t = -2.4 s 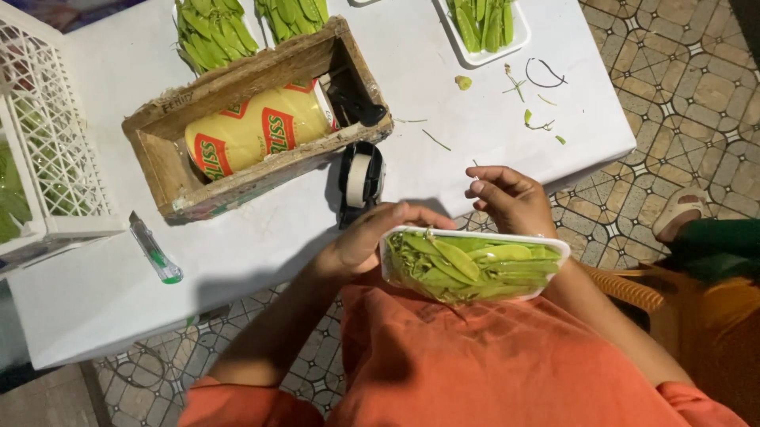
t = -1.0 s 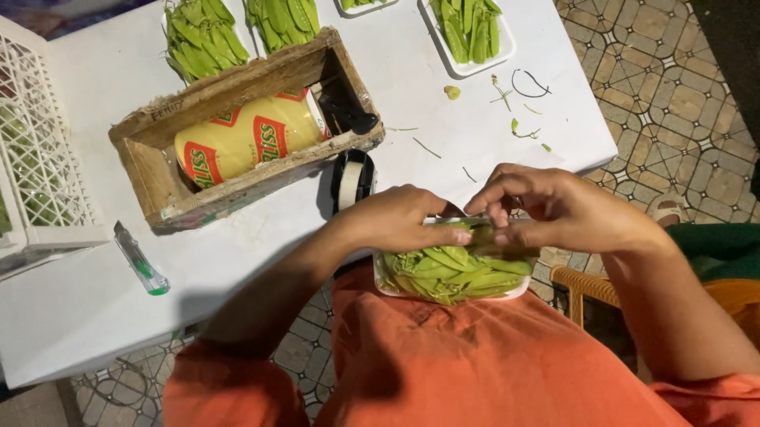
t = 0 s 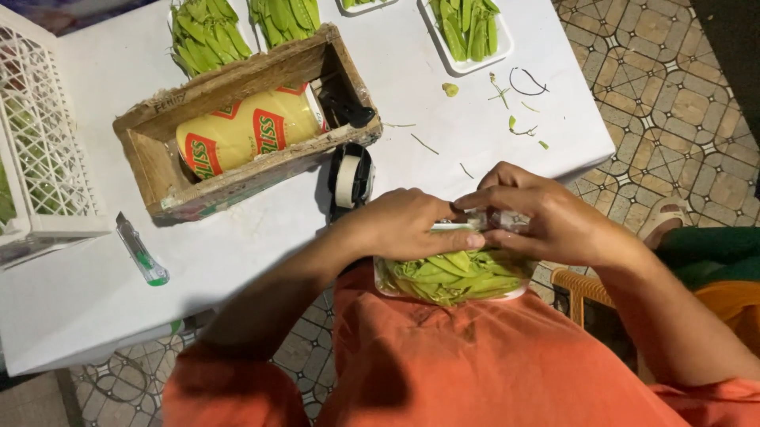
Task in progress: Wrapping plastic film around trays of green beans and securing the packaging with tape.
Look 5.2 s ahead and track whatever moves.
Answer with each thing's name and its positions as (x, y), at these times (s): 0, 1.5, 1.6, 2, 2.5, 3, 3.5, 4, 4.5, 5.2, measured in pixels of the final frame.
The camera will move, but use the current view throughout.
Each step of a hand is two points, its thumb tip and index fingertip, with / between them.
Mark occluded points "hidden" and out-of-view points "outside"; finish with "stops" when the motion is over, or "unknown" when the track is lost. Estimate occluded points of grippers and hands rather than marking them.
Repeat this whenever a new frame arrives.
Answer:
film-wrapped white tray of green beans: (451, 263) (474, 271) (476, 271) (476, 267) (474, 266) (469, 267) (470, 263) (456, 257) (455, 236) (469, 181)
strip of clear tape: (489, 222) (495, 229) (494, 231) (475, 232) hidden hidden hidden hidden hidden hidden
left hand: (480, 244)/(452, 248) (484, 259)/(454, 254) (485, 261)/(458, 256) (485, 257)/(456, 249) (478, 236)/(456, 247) (470, 231)/(450, 245) (461, 221)/(479, 223) (458, 213)/(449, 236) (441, 143)/(441, 172) (378, 183)/(395, 190)
right hand: (484, 241)/(460, 208) (484, 204)/(478, 194) (484, 205)/(481, 201) (469, 213)/(466, 212) (455, 248)/(450, 253) (454, 249)/(451, 258) (460, 230)/(457, 239) (513, 197)/(481, 216) (504, 192)/(487, 216) (522, 170)/(507, 182)

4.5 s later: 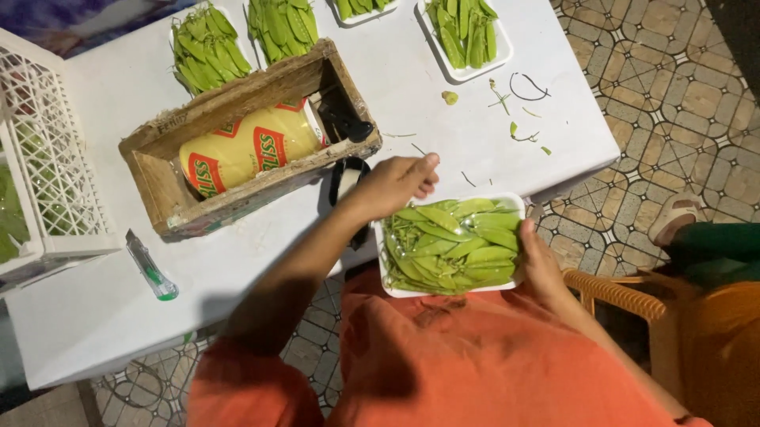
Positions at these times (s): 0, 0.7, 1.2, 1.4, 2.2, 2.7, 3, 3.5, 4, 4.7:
film-wrapped white tray of green beans: (451, 246) (468, 186) stops
strip of clear tape: hidden hidden hidden hidden hidden hidden (341, 257) (355, 241) (359, 276) (410, 216)
left hand: (433, 156)/(436, 182) (372, 196)/(391, 201) (460, 218)/(475, 193) (458, 216)/(473, 195) (347, 255)/(333, 248) (348, 245)/(351, 228) (353, 242)/(349, 228) (344, 243)/(347, 226) (361, 297)/(360, 260) (410, 203)/(413, 196)
right hand: (497, 204)/(484, 225) (520, 175)/(506, 186) (478, 170)/(482, 157) (485, 183)/(481, 167) (382, 236)/(371, 233) (338, 232)/(339, 229) (342, 256)/(339, 263) (351, 240)/(349, 251) (359, 277)/(361, 287) (407, 243)/(416, 209)

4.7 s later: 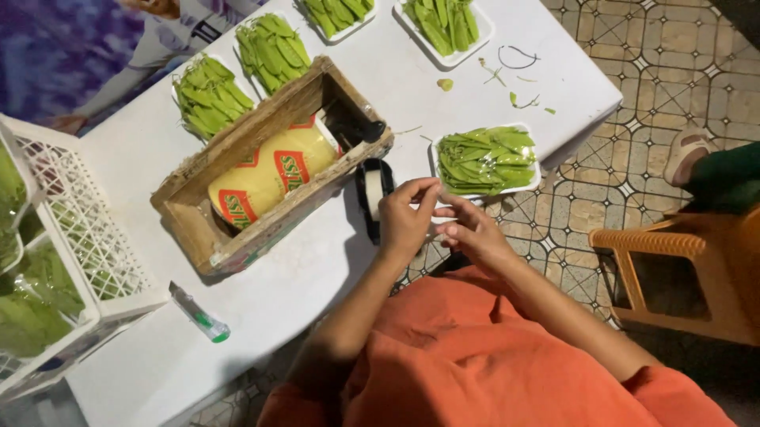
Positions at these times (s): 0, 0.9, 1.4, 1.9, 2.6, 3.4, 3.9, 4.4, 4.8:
film-wrapped white tray of green beans: (486, 161) (488, 166) (489, 170) (532, 171) (554, 200) (572, 204) (571, 211) (547, 214) (483, 234)
strip of clear tape: (439, 202) (551, 147) (544, 148) (607, 93) (594, 147) (601, 161) (585, 168) hidden hidden
left hand: (438, 187)/(439, 181) (490, 147)/(476, 132) (499, 159)/(477, 142) (547, 169)/(546, 149) (577, 182)/(563, 165) (594, 200)/(590, 170) (595, 214)/(584, 178) (560, 220)/(538, 184) (496, 232)/(481, 194)
right hand: (443, 228)/(441, 196) (555, 140)/(555, 132) (549, 141)/(548, 134) (612, 94)/(604, 88) (604, 155)/(610, 151) (609, 163)/(615, 163) (589, 169)/(601, 180) (534, 194)/(522, 214) (488, 225)/(479, 230)

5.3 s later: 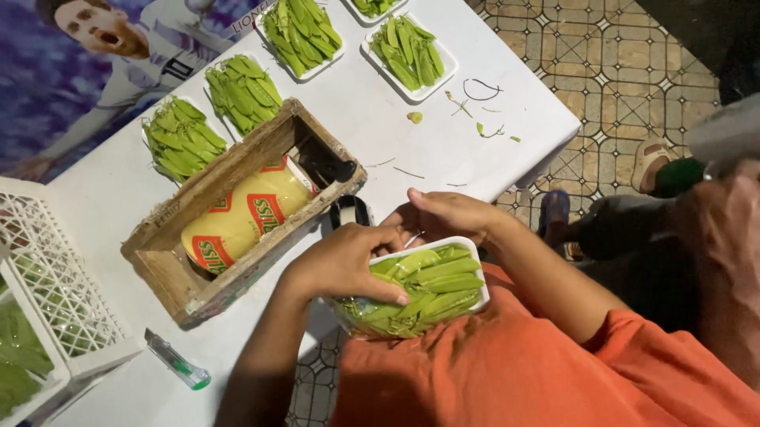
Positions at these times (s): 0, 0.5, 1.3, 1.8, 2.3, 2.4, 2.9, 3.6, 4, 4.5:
film-wrapped white tray of green beans: (413, 288) (393, 331) (382, 361) (435, 269) (432, 207) (435, 200) stops
strip of clear tape: hidden hidden hidden hidden hidden hidden hidden hidden (375, 274) (380, 291)
left hand: (404, 302)/(403, 257) (372, 355)/(367, 306) (366, 388)/(361, 340) (318, 265)/(355, 247) (318, 266)/(336, 257) (317, 268)/(334, 258) (348, 278)/(334, 264) (366, 268)/(369, 253) (371, 269)/(362, 258) (364, 277)/(358, 262)
right hand: (404, 188)/(381, 235) (449, 274)/(399, 300) (409, 354)/(405, 325) (484, 240)/(453, 229) (451, 173)/(455, 192) (461, 168)/(459, 183) (442, 180)/(441, 179) (362, 263)/(364, 270) (372, 276)/(373, 283) (384, 291)/(386, 298)

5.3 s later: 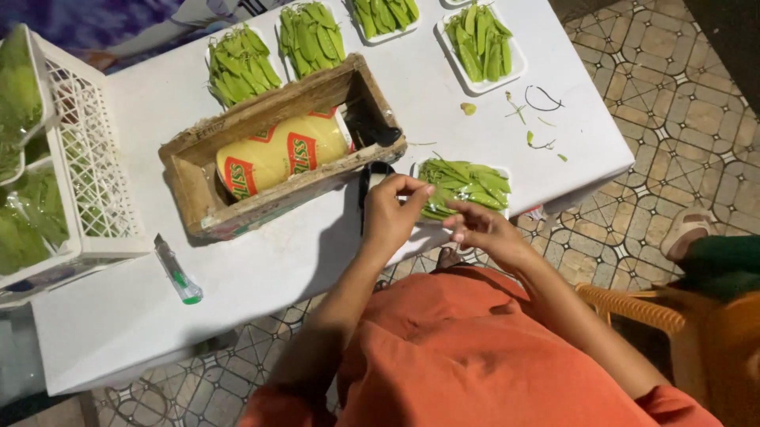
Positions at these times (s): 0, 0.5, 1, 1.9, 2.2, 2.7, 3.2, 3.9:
film-wrapped white tray of green beans: (463, 190) (463, 190) (462, 201) (553, 158) (549, 162) (550, 159) (546, 166) (577, 176)
strip of clear tape: (439, 203) (504, 161) (517, 163) (660, 98) (631, 120) (617, 129) (583, 135) (582, 148)
left hand: (430, 190)/(427, 189) (465, 141)/(452, 119) (442, 154)/(420, 156) (490, 112)/(509, 123) (492, 115)/(511, 127) (501, 117)/(519, 127) (502, 119)/(520, 128) (517, 126)/(531, 142)
right hand: (453, 238)/(448, 203) (513, 153)/(505, 152) (513, 178)/(523, 155) (681, 94)/(657, 84) (648, 129)/(632, 126) (619, 157)/(628, 138) (585, 149)/(599, 130) (588, 147)/(596, 157)

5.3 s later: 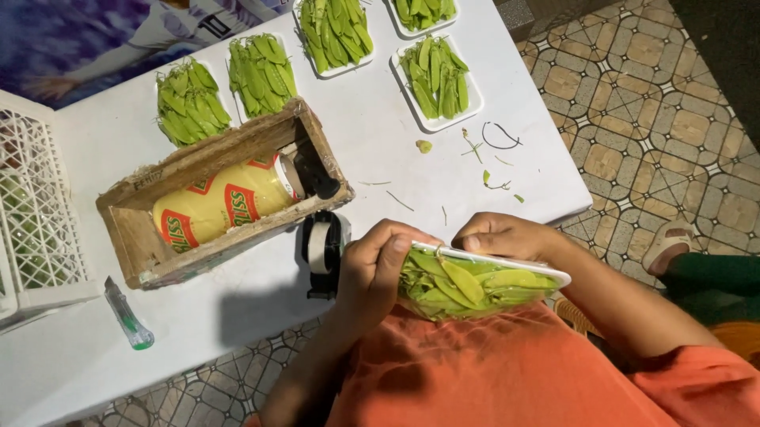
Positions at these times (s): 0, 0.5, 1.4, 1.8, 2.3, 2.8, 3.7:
film-wrapped white tray of green beans: (475, 281) (471, 277) (442, 251) (438, 215) (378, 186) (304, 225) (208, 308)
left hand: (401, 236)/(427, 242) (391, 226)/(420, 236) (366, 212)/(391, 211) (365, 182)/(377, 180) (276, 184)/(293, 181) (212, 222)/(229, 214) (111, 322)/(156, 295)
right hand: (459, 248)/(484, 270) (472, 257)/(462, 279) (497, 194)/(488, 173) (448, 215)/(447, 171) (427, 234)/(417, 230) (289, 291)/(292, 287) (249, 282)/(253, 260)

